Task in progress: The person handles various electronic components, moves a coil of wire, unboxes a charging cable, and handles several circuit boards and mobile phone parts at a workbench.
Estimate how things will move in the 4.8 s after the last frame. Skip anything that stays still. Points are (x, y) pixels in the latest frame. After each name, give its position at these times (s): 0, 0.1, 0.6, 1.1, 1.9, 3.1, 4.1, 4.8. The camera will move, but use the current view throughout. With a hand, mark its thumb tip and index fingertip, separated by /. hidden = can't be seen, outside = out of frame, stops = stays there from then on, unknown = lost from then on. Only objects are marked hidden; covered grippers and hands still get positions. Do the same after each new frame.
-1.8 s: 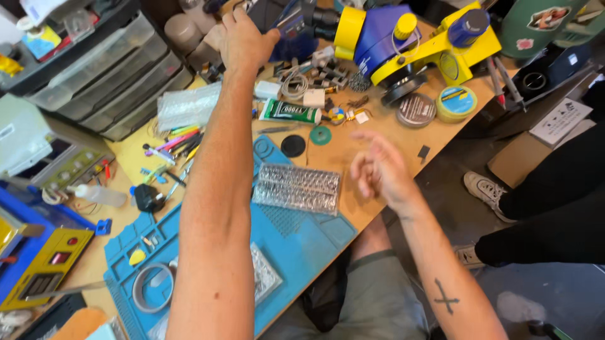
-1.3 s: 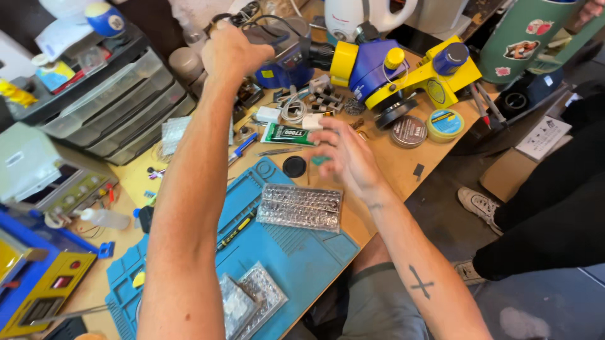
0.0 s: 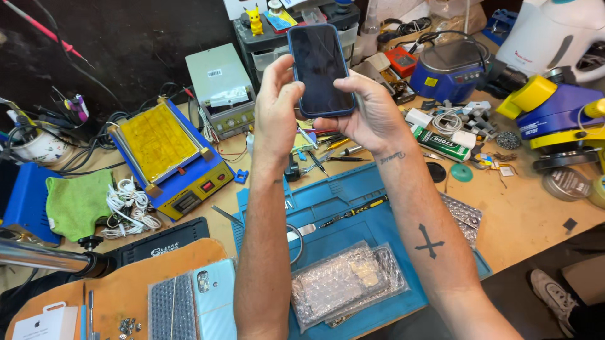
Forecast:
left hand: (295, 87)/(293, 59) (287, 86)/(287, 65) (288, 91)/(286, 72) (292, 95)/(288, 66) (292, 96)/(288, 67) (300, 111)/(295, 62) (301, 109)/(294, 57) (299, 78)/(284, 74)
right hand: (338, 88)/(322, 75) (332, 100)/(314, 84) (336, 105)/(311, 80) (328, 94)/(313, 74) (329, 91)/(312, 75) (336, 94)/(318, 66) (331, 109)/(317, 70) (325, 89)/(312, 70)

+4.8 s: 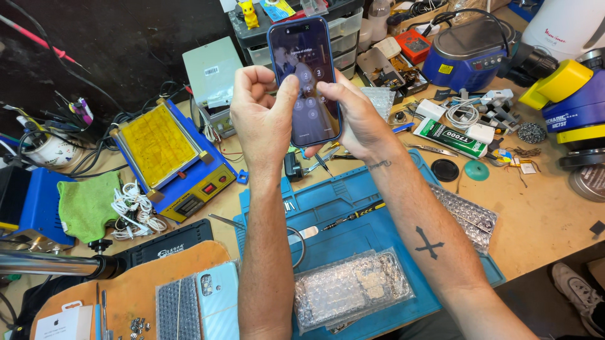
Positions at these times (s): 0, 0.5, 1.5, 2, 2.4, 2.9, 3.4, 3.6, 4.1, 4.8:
smartphone in blue case: (304, 81) (314, 79) (326, 73) (357, 66) (385, 60) (423, 51) (369, 55) (336, 67) (302, 80) (306, 79)
black phone parts in bubble-wrap sleeve: (340, 287) (340, 287) (340, 287) (340, 287) (347, 275) (349, 221) (336, 239) stops
left hand: (291, 85)/(274, 82) (303, 107)/(283, 79) (274, 97)/(272, 70) (380, 270)/(374, 230) (357, 314)/(360, 246) (371, 255)/(362, 198) (334, 138)/(326, 110) (303, 108)/(297, 71) (280, 115)/(282, 68) (292, 125)/(288, 71)
right hand: (319, 96)/(306, 73) (324, 94)/(313, 76) (350, 88)/(309, 70) unknown

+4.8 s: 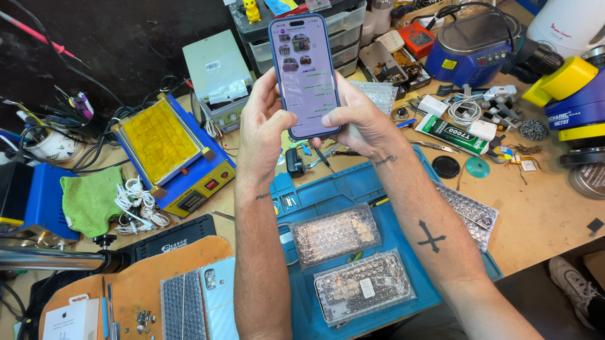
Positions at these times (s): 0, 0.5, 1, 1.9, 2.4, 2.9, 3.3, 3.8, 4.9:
left hand: (292, 124)/(288, 69) (295, 126)/(289, 68) (295, 127)/(290, 69) (293, 135)/(289, 69) (297, 122)/(290, 68) (310, 125)/(291, 68) (303, 129)/(290, 67) (298, 141)/(289, 71) (303, 118)/(291, 70)
right hand: (320, 132)/(303, 76) (317, 135)/(301, 78) (319, 125)/(303, 76) (334, 121)/(303, 77) (335, 112)/(306, 77) (330, 123)/(307, 79) (330, 121)/(306, 80) (327, 127)/(305, 83) (330, 113)/(306, 79)

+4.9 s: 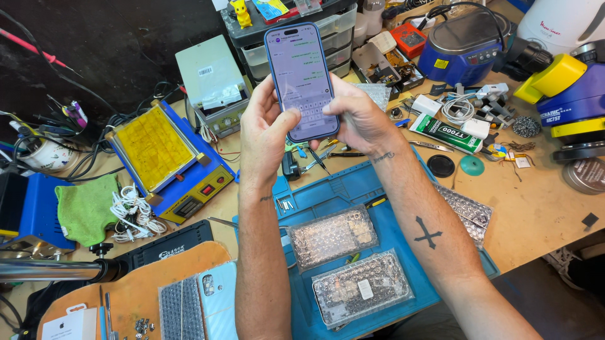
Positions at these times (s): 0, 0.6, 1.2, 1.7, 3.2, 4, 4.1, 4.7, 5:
smartphone in blue case: (302, 83) (302, 84) (300, 83) (302, 83) (304, 84) (381, 48) (379, 60) (435, 95) (446, 113)
left hand: (296, 121)/(284, 73) (294, 115)/(286, 73) (304, 111)/(285, 75) (294, 119)/(283, 73) (284, 118)/(275, 77) (384, 160)/(392, 162) (373, 149)/(383, 151) (381, 199)/(377, 190) (344, 241)/(332, 223)
right hand: (323, 116)/(299, 82) (324, 101)/(301, 80) (323, 119)/(298, 82) (319, 124)/(296, 82) (329, 88)/(302, 77) (450, 53)/(395, 33) (447, 73)/(393, 52) (479, 99)/(441, 103) (471, 109)/(448, 122)

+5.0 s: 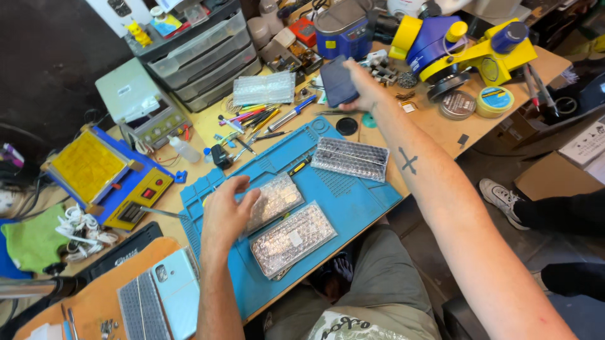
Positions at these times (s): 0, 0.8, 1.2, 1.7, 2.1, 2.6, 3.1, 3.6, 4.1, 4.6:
smartphone in blue case: (338, 81) (320, 79) (341, 79) stops
black phone parts in bubble-wrap sleeve: (268, 202) (250, 187) (261, 190) (316, 185) (316, 204) (320, 194) (333, 174) (336, 173) (326, 171) (283, 170)
left hand: (259, 197)/(250, 187) (253, 217)/(241, 181) (257, 227)/(254, 176) (294, 222)/(303, 172) (307, 225)/(305, 183) (315, 228)/(325, 171) (332, 213)/(325, 157) (334, 212)/(326, 155) (333, 211)/(316, 154) (303, 204)/(271, 159)
right hand: (339, 69)/(330, 85) (321, 101)/(331, 71) (300, 173)/(276, 177) (339, 185)/(334, 175) (338, 213)/(340, 207) (352, 213)/(361, 173) (356, 195)/(367, 148) (355, 195)/(362, 146) (344, 195)/(353, 141) (296, 176)/(295, 140)

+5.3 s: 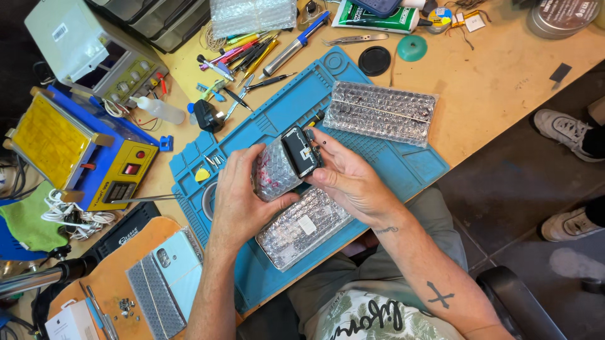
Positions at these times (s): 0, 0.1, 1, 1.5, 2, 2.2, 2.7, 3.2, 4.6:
black phone parts in bubble-wrap sleeve: (285, 164) (285, 164) (288, 166) (293, 178) (279, 182) (279, 184) (276, 184) (274, 183) (281, 163)
left hand: (302, 204)/(265, 151) (299, 200)/(265, 151) (305, 166)/(298, 140) (322, 149)/(320, 150) (304, 153)/(303, 155) (308, 153)/(299, 155) (303, 157)/(296, 157) (307, 153)/(299, 153) (290, 214)/(268, 131)
right hand: (315, 177)/(310, 134) (319, 178)/(312, 135) (314, 180)/(308, 140) (314, 179)/(302, 144) (313, 178)/(299, 141) (313, 178)/(296, 146) (311, 180)/(298, 143) (310, 181)/(298, 140) (313, 177)/(310, 140)

